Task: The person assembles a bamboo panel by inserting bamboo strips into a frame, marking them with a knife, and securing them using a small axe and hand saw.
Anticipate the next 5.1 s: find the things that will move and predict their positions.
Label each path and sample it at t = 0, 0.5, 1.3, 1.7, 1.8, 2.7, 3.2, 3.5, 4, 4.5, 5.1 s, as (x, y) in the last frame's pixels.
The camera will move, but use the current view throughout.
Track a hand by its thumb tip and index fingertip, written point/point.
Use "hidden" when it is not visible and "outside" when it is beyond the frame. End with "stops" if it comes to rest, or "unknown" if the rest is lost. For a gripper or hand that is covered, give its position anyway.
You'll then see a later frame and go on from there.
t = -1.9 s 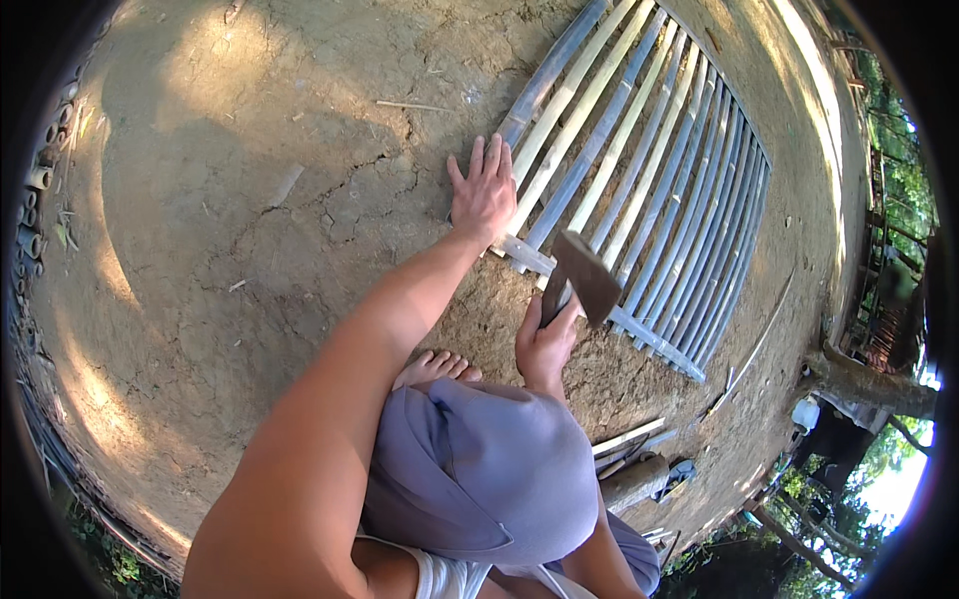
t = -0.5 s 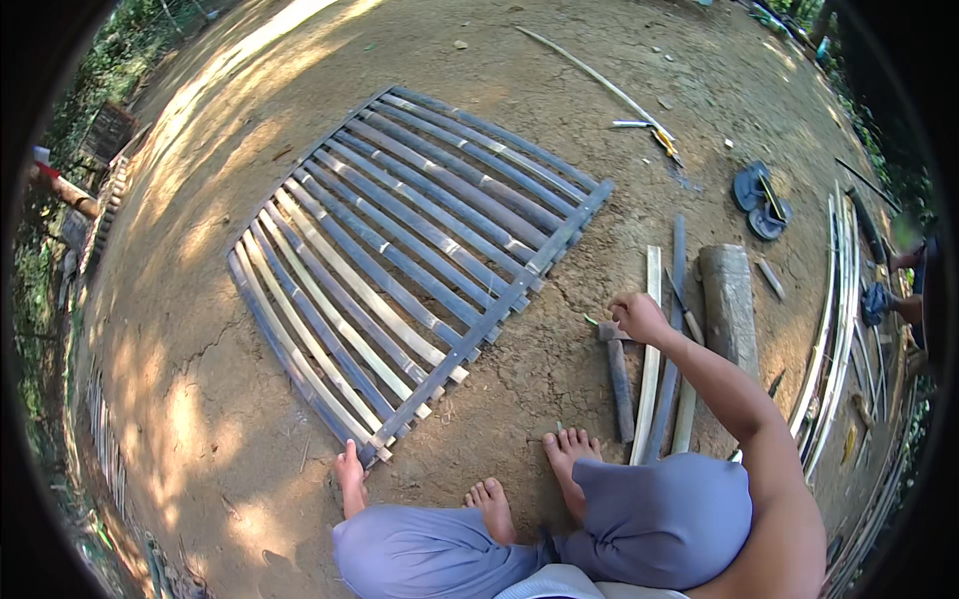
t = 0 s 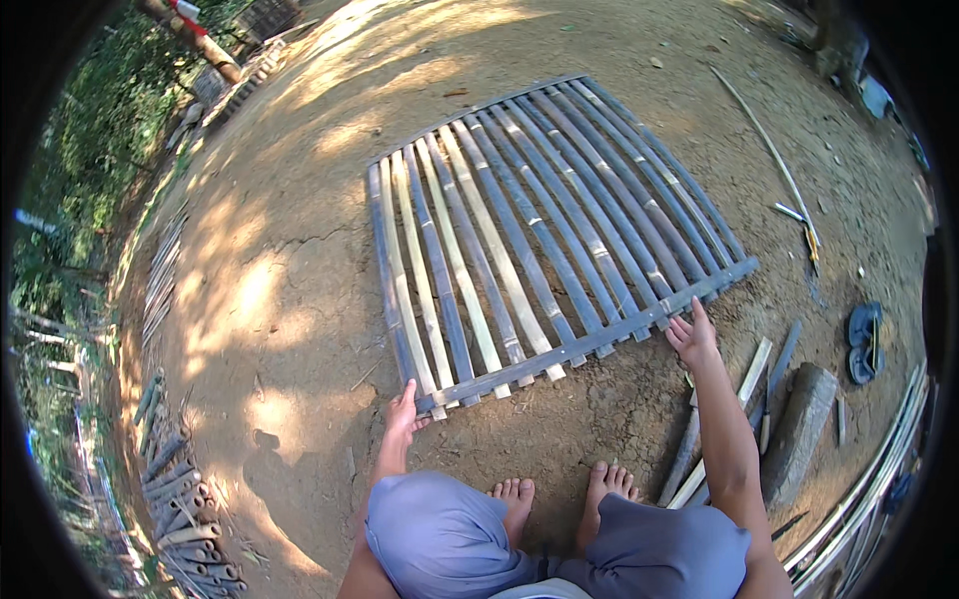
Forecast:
slatted bamboo panel: (532, 240) (547, 260) (571, 291) (621, 298) (614, 286) (621, 262) (651, 268) (671, 251) (638, 276) (514, 256) (630, 274)
wooden block: (799, 434) (799, 434) (799, 434) (799, 434) (799, 434) (803, 425) (817, 420) (760, 322) hidden hidden hidden
left hand: (411, 379)/(421, 397) (380, 381)/(400, 397) (420, 358)/(414, 339) (727, 519)/(740, 497) (746, 577)/(741, 562) (672, 395)/(669, 361) (690, 383)/(682, 340) (694, 342)/(687, 299) (688, 378)/(677, 341) (704, 374)/(691, 335) (688, 379)/(674, 346)
right hand: (691, 298)/(683, 309) (669, 312)/(671, 316) (601, 393)/(603, 390) (587, 420)/(591, 410) (583, 395)/(589, 381) (768, 470)/(825, 451) (807, 459)/(814, 443) (767, 369)/(775, 344) (699, 420)/(734, 396) (679, 356)/(697, 334) (688, 461)/(737, 437)

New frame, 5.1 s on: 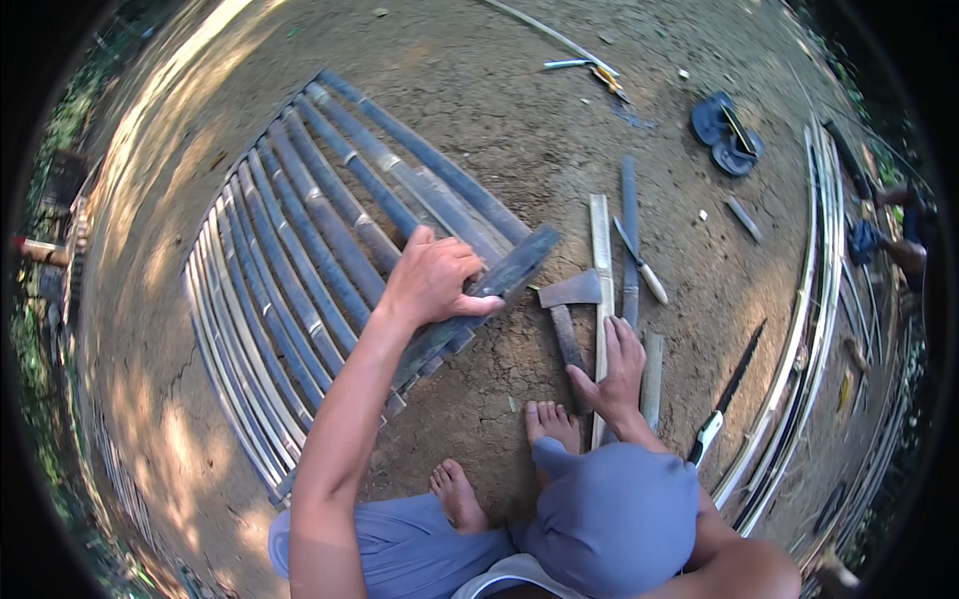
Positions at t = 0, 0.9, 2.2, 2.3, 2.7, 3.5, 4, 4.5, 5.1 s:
slatted bamboo panel: (330, 270) (335, 237) (328, 246) stops
hand saw with black and white handle: (719, 407) (727, 434) (626, 332) (623, 328) (622, 332) (642, 359) (651, 355) (584, 280) (652, 353)
left hand: (497, 306)/(463, 283) (532, 269)/(520, 224) (527, 241)/(463, 211) (527, 243)/(464, 212) unknown
right hand: (575, 369)/(611, 320) (714, 441)/(731, 436) (630, 361)/(623, 338) (629, 364)/(623, 343) (631, 369)/(626, 352) (640, 375)/(635, 358) (639, 373)/(638, 358) (609, 320)/(603, 319) (639, 363)/(639, 357)

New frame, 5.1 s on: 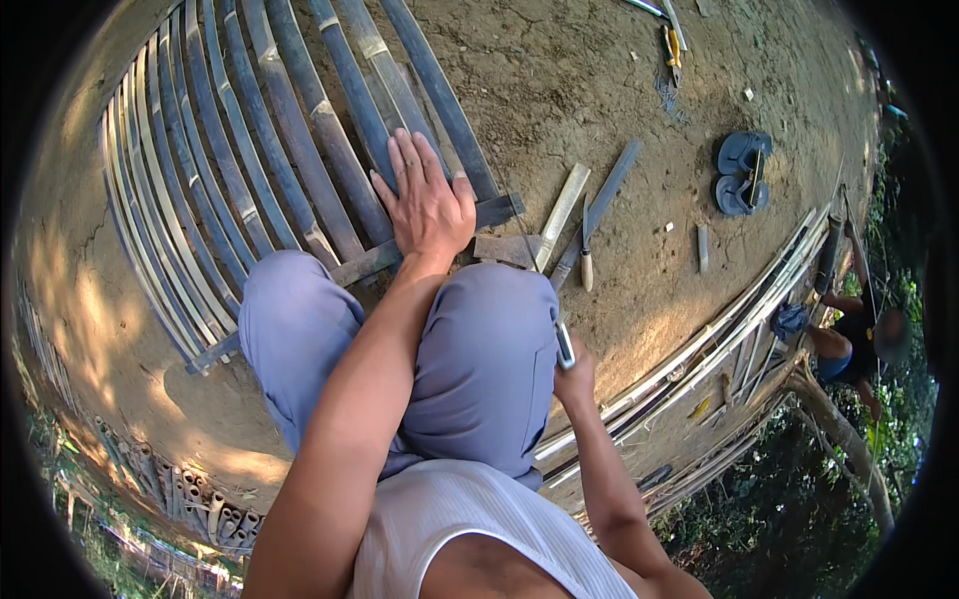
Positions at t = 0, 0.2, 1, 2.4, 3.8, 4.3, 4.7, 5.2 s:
slatted bamboo panel: (267, 157) (267, 157) (267, 157) (267, 157) (267, 157) (267, 157) (267, 157) (226, 161)
small axe: (499, 250) (499, 250) (499, 250) (499, 250) (499, 250) (500, 259) (570, 306) hidden
hand saw with black and white handle: (562, 338) (552, 319) (571, 355) (540, 275) (634, 349) (619, 365) stops
left hand: (460, 177)/(415, 135) (454, 174)/(410, 134) (449, 168)/(407, 128) (453, 179)/(415, 139) (455, 173)/(411, 132) (453, 145)/(424, 108) (103, 256)/(103, 242) (172, 317)/(182, 322)
right hand: (546, 336)/(549, 331) (540, 340)/(544, 337) (538, 339)/(543, 331) (523, 291)/(524, 285) (599, 348)/(613, 347) (476, 290)/(503, 257) (523, 313)/(546, 279) (587, 212)/(604, 195)

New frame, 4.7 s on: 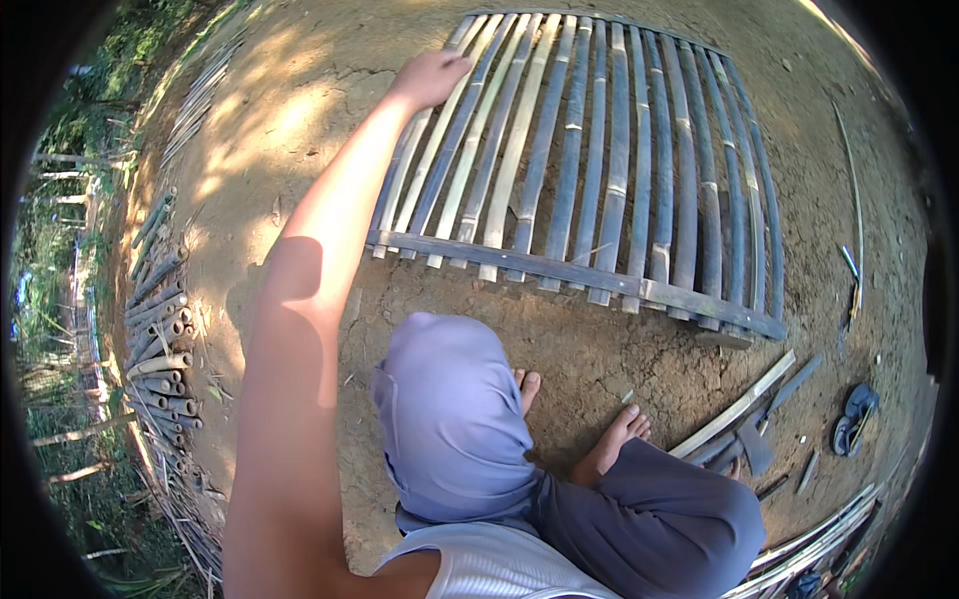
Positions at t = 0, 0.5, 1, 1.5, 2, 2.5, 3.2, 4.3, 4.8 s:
slatted bamboo panel: (577, 157) (581, 158) (583, 150) (570, 129) (489, 151) (460, 168) (527, 112) (569, 157) (574, 162)
small axe: (742, 446) hidden hidden hidden hidden hidden (718, 492) stops
wooden block: (722, 335) (722, 335) (722, 335) (722, 335) (722, 335) (722, 335) (734, 263) (705, 237) (699, 243)
left hand: (471, 64)/(463, 62) (374, 196)/(364, 214) (380, 184)/(371, 211) (354, 147)/(338, 175) (310, 311)/(330, 322) (321, 316)/(315, 336) (380, 291)/(422, 309) (508, 338)/(517, 344) (517, 340)/(527, 348)
right hand: (700, 440)/(724, 424) (784, 376)/(789, 376) (797, 321)/(782, 326) (798, 302)/(790, 294) (758, 96)/(754, 97) (749, 212)/(777, 193) (716, 279)/(730, 270) (666, 252)/(692, 242) (712, 359)/(728, 345)

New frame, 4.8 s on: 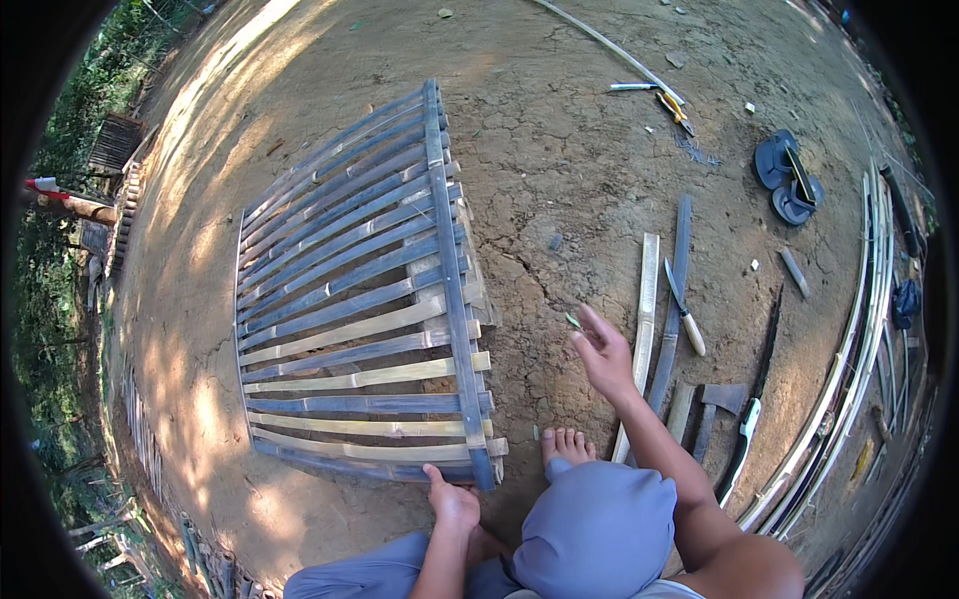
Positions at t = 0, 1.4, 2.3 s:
slatted bamboo panel: (360, 299) (339, 269) (339, 269)
hand saw with black and white handle: (755, 401) (559, 213) (434, 251)
left hand: (425, 464)/(447, 456) (426, 211)/(399, 207) (426, 175)/(400, 180)
right hand: (574, 337)/(584, 305) (582, 325)/(596, 292) (440, 365)/(464, 318)

